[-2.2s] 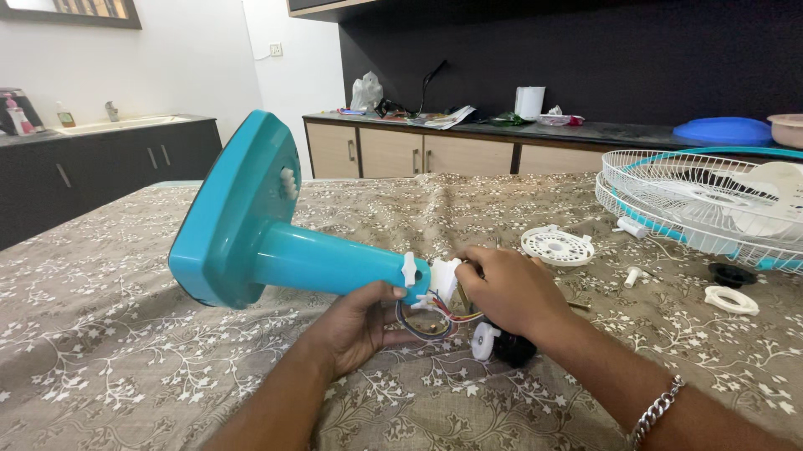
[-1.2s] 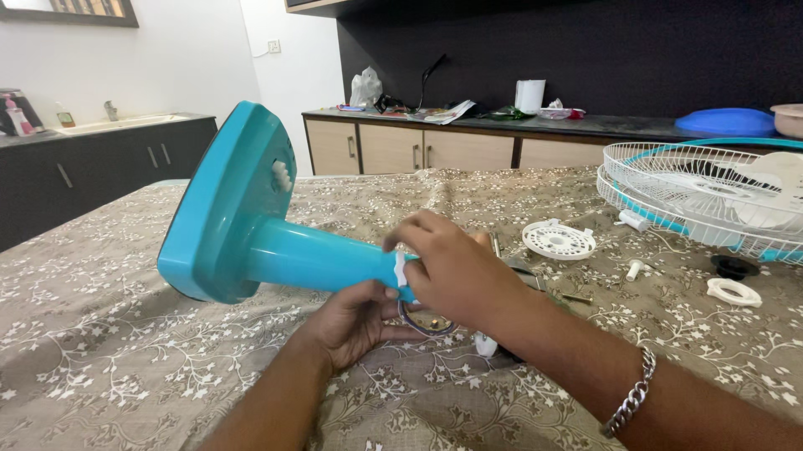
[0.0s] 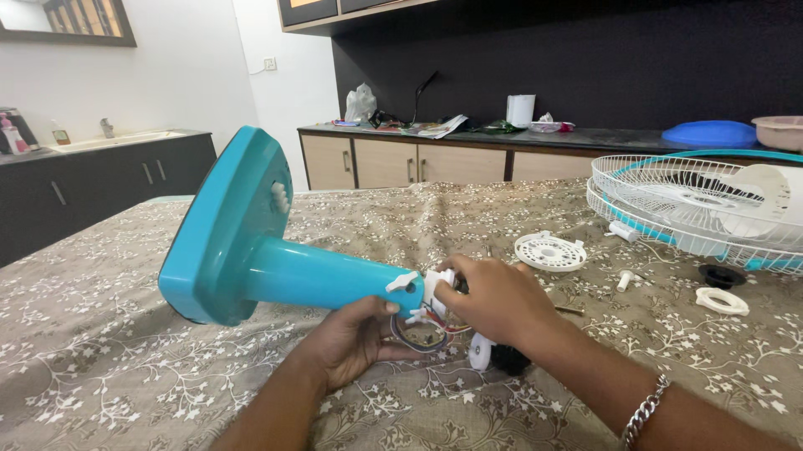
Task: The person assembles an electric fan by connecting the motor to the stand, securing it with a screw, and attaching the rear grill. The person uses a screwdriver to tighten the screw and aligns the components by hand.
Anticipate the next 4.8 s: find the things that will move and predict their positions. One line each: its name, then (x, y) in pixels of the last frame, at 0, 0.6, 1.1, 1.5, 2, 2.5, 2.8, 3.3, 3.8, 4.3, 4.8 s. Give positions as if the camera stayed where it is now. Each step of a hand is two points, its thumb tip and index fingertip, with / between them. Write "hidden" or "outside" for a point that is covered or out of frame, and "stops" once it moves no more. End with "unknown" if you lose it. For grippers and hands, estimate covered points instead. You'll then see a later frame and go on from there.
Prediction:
turquoise fan stand with base: (269, 266) (271, 264) (277, 257) (286, 257) (281, 263) (263, 273) (260, 271) (266, 273) (279, 268) (252, 261) (252, 242)
fan motor with wires and white bracket: (502, 343) (509, 308) (509, 308) (510, 305) (507, 304) (501, 315) (500, 332) (501, 319) (513, 333) (478, 330) (488, 337)
left hand: (392, 305)/(416, 296) (398, 303)/(414, 296) (393, 303)/(412, 300) (397, 304)/(412, 306) (393, 282)/(408, 287) (368, 281)/(384, 281) (368, 283)/(385, 279) (372, 285)/(390, 280) (384, 289)/(406, 284) (375, 266)/(397, 251) (386, 290)/(397, 280)
right hand: (440, 287)/(451, 268) (420, 340)/(445, 319) (421, 356)/(426, 351) (420, 332)/(426, 326) (422, 350)/(420, 315) (437, 314)/(422, 307) (428, 277)/(424, 264) (435, 268)/(430, 262) (454, 345)/(444, 283) (430, 311)/(438, 261) (424, 331)/(430, 268)

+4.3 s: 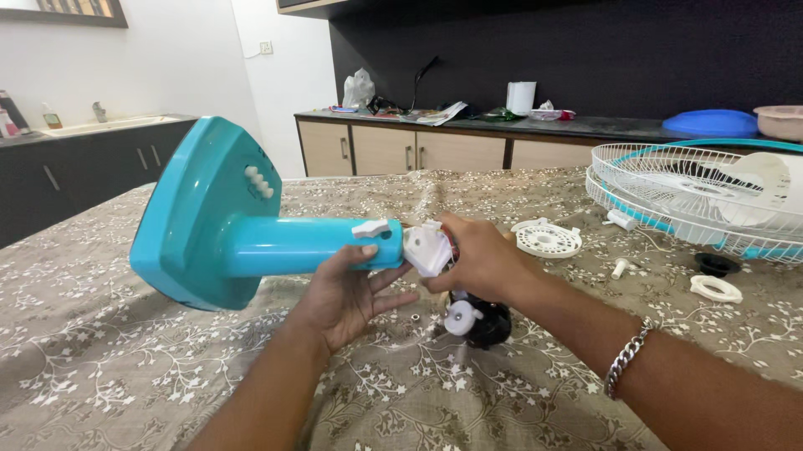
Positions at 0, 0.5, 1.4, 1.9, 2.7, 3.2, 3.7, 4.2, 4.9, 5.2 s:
turquoise fan stand with base: (245, 241) (245, 221) (273, 241) (274, 238) (272, 242) stops
fan motor with wires and white bracket: (477, 311) (486, 318) (493, 316) (498, 313) (496, 313) (498, 322) stops
left hand: (372, 246)/(395, 232) (383, 270)/(394, 261) (390, 271)/(405, 266) (391, 272)/(408, 267) (393, 282)/(409, 272) stops
right hand: (428, 292)/(437, 242) (422, 313)/(428, 249) (420, 289)/(435, 247) (438, 271)/(437, 241) (422, 245)/(427, 225) (400, 240)/(395, 225) (410, 265)/(430, 253) (398, 279)/(407, 260) (406, 239)/(421, 232) (389, 268)/(379, 252)

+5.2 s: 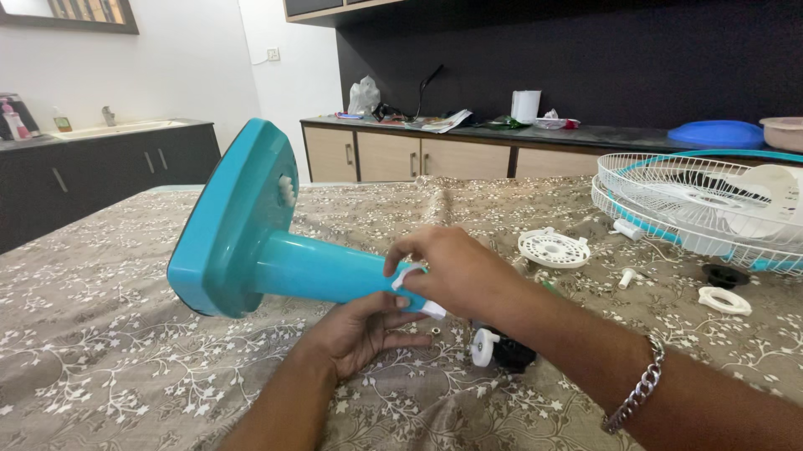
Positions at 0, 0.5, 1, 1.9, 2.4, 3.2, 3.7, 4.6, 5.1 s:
fan motor with wires and white bracket: (506, 345) (506, 345) (506, 345) (507, 334) (510, 339) (513, 346) (504, 338) (502, 341) (505, 325)
left hand: (399, 300)/(412, 289) (399, 298)/(414, 280) (400, 296)/(414, 282) (400, 304)/(414, 288) (401, 305)/(412, 292) (403, 289)/(418, 281) (377, 255)/(402, 272) (394, 272)/(414, 277) (396, 270)/(412, 276)
right hand: (396, 283)/(385, 267) (391, 289)/(379, 255) (399, 283)/(408, 263) (430, 242)/(440, 234) (460, 262)/(467, 271) (452, 300)/(477, 267) (447, 289)/(466, 255) (457, 272)/(465, 253) (549, 226)/(549, 235)

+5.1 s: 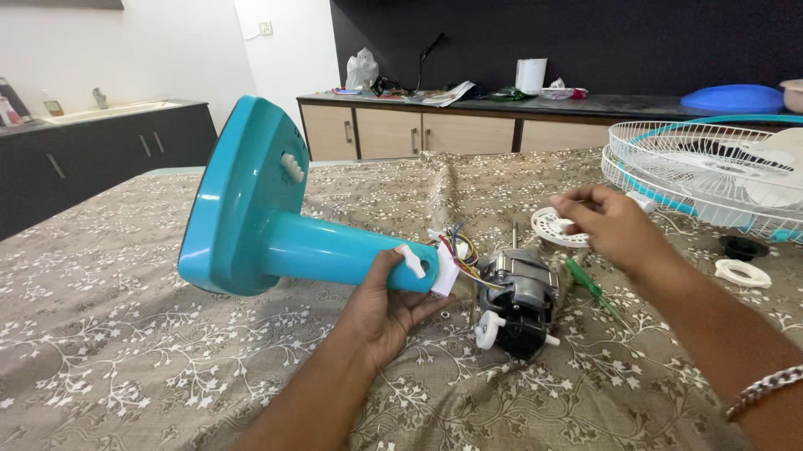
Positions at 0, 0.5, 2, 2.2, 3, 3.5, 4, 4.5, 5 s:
turquoise fan stand with base: (284, 239) (282, 235) (286, 238) (285, 238) (295, 244) (292, 238) (294, 230) (289, 224) (304, 220)
left hand: (399, 250)/(415, 256) (395, 249)/(412, 253) (397, 252)/(419, 255) (400, 251)/(428, 251) (396, 255)/(412, 258) (385, 250)/(409, 255) (384, 239)/(413, 247) (368, 242)/(395, 245) (377, 238)/(402, 249)
right hand: (559, 202)/(558, 211) (599, 291)/(594, 278) (435, 270)/(424, 266) (424, 267)/(417, 258) (424, 270)/(425, 233) (408, 288)/(394, 263) (403, 269)/(398, 248) (398, 259)/(411, 245) (406, 281)/(405, 241)

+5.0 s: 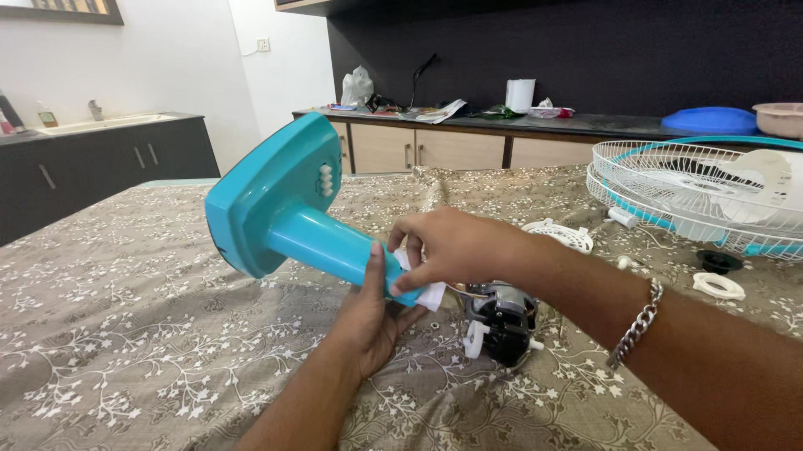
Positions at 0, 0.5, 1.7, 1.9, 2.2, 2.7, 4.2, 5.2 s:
right hand: (399, 289)/(397, 249) (404, 249)/(421, 251) (410, 279)/(403, 254) (387, 259)/(392, 250) (408, 285)/(406, 252) (412, 294)/(395, 244) (409, 274)/(424, 252) (408, 278)/(421, 250)

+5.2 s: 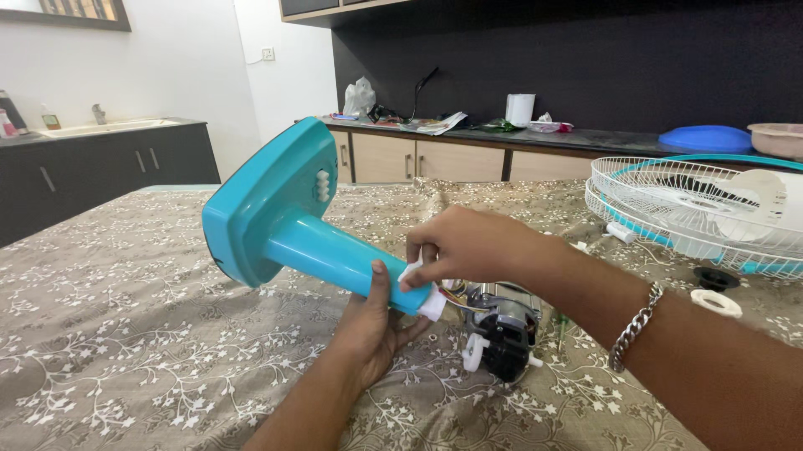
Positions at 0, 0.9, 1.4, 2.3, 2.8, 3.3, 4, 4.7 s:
fan motor with wires and white bracket: (504, 328) (504, 328) (504, 328) (504, 328) (504, 328) (504, 328) (504, 328) (498, 307)
right hand: (407, 291)/(420, 262) (417, 288)/(424, 267) (412, 287)/(395, 262) (390, 280)/(426, 272) (411, 290)/(403, 280) (405, 303)/(403, 274) (493, 227)/(507, 236) (498, 202)/(490, 219)

